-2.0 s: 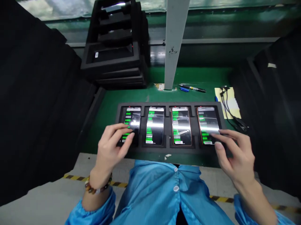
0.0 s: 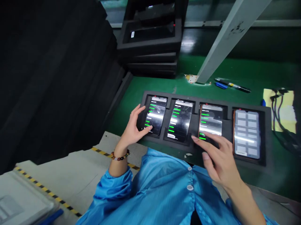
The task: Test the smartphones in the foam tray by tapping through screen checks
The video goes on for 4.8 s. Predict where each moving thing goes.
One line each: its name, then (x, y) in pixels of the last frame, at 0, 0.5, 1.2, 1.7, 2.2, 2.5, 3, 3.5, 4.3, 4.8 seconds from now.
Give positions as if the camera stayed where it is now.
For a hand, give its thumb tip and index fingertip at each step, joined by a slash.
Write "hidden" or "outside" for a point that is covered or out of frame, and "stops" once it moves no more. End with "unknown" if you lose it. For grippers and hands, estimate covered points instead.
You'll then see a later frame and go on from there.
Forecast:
left hand: (151, 126)/(144, 107) (153, 118)/(150, 104) (154, 114)/(150, 100) (153, 113)/(150, 100) (154, 113)/(146, 97) (154, 114)/(147, 97) (154, 113)/(148, 98) stops
right hand: (205, 153)/(195, 140) (247, 149)/(238, 135) (255, 130)/(249, 115) (247, 140)/(238, 125) (253, 172)/(251, 154) (269, 175)/(265, 157) (261, 139)/(261, 120) (245, 125)/(239, 108) (256, 127)/(251, 112) (259, 164)/(256, 145)

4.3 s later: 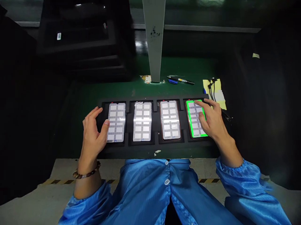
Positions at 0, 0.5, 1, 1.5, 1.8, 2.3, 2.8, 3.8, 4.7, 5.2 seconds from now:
left hand: (109, 121)/(102, 109) (109, 121)/(103, 108) (109, 121)/(101, 108) (109, 121)/(103, 108) (109, 121)/(103, 109) (109, 121)/(103, 109) (110, 121)/(103, 109) (109, 121)/(103, 110) (138, 115)/(138, 104) (135, 135)/(138, 124)
right hand: (201, 113)/(195, 101) (208, 141)/(202, 127) (206, 141)/(198, 128) (204, 133)/(199, 120) (205, 130)/(197, 119) (198, 132)/(191, 119) (199, 130)/(190, 117) (195, 120)/(189, 107) (168, 112)/(159, 103) (172, 134)/(160, 123)

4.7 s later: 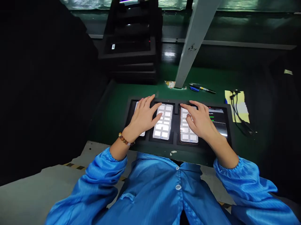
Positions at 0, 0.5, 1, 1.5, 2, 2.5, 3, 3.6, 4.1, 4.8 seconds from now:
left hand: (160, 114)/(161, 105) (155, 131)/(159, 122) (151, 141)/(157, 135) (150, 138)/(156, 130) (154, 144)/(162, 139) (159, 138)/(170, 130) (163, 118)/(171, 110) (154, 112)/(159, 105) (161, 119)/(165, 112) (156, 144)/(162, 137)
right hand: (189, 115)/(180, 106) (190, 136)/(180, 124) (192, 151)/(182, 140) (192, 150)/(182, 139) (206, 153)/(197, 141) (204, 143)/(197, 131) (201, 122)/(195, 110) (190, 116)/(185, 106) (193, 123)/(186, 113) (198, 151)/(190, 139)

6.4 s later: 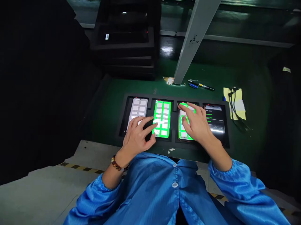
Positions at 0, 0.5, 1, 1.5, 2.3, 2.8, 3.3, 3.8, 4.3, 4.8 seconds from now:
left hand: (152, 132)/(158, 124) (154, 121)/(156, 112) (168, 117)/(170, 109) (154, 116)/(155, 111) (154, 121)/(158, 115) (159, 126)/(161, 118) (165, 131)/(169, 123) (145, 125)/(145, 115) (126, 116)/(122, 109) (130, 80)/(136, 87)
right hand: (185, 118)/(179, 107) (185, 124)/(180, 111) (197, 122)/(194, 109) (199, 126)/(197, 113) (194, 130)/(191, 119) (192, 135)/(189, 122) (196, 138)/(191, 125) (194, 133)/(191, 121) (207, 130)/(205, 118) (140, 114)/(132, 107)

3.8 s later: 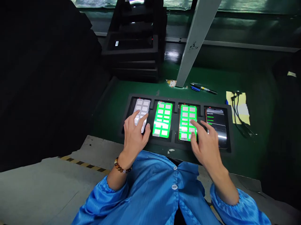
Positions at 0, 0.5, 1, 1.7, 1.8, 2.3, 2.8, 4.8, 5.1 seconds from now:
left hand: (145, 124)/(146, 114) (129, 114)/(126, 108) (134, 81)/(140, 88) (135, 82)/(140, 91) stops
right hand: (193, 134)/(190, 122) (206, 132)/(205, 120) (142, 113)/(135, 106) (154, 150)/(137, 137) (156, 150)/(140, 137) (141, 136)/(131, 126) (146, 149)/(133, 138) (141, 114)/(136, 105) (142, 113)/(137, 105)

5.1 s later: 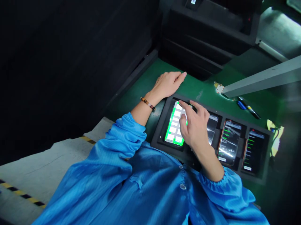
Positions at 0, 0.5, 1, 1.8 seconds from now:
right hand: (185, 116)/(180, 102) (184, 119)/(179, 104) (182, 123)/(176, 110) (181, 154)/(174, 137)

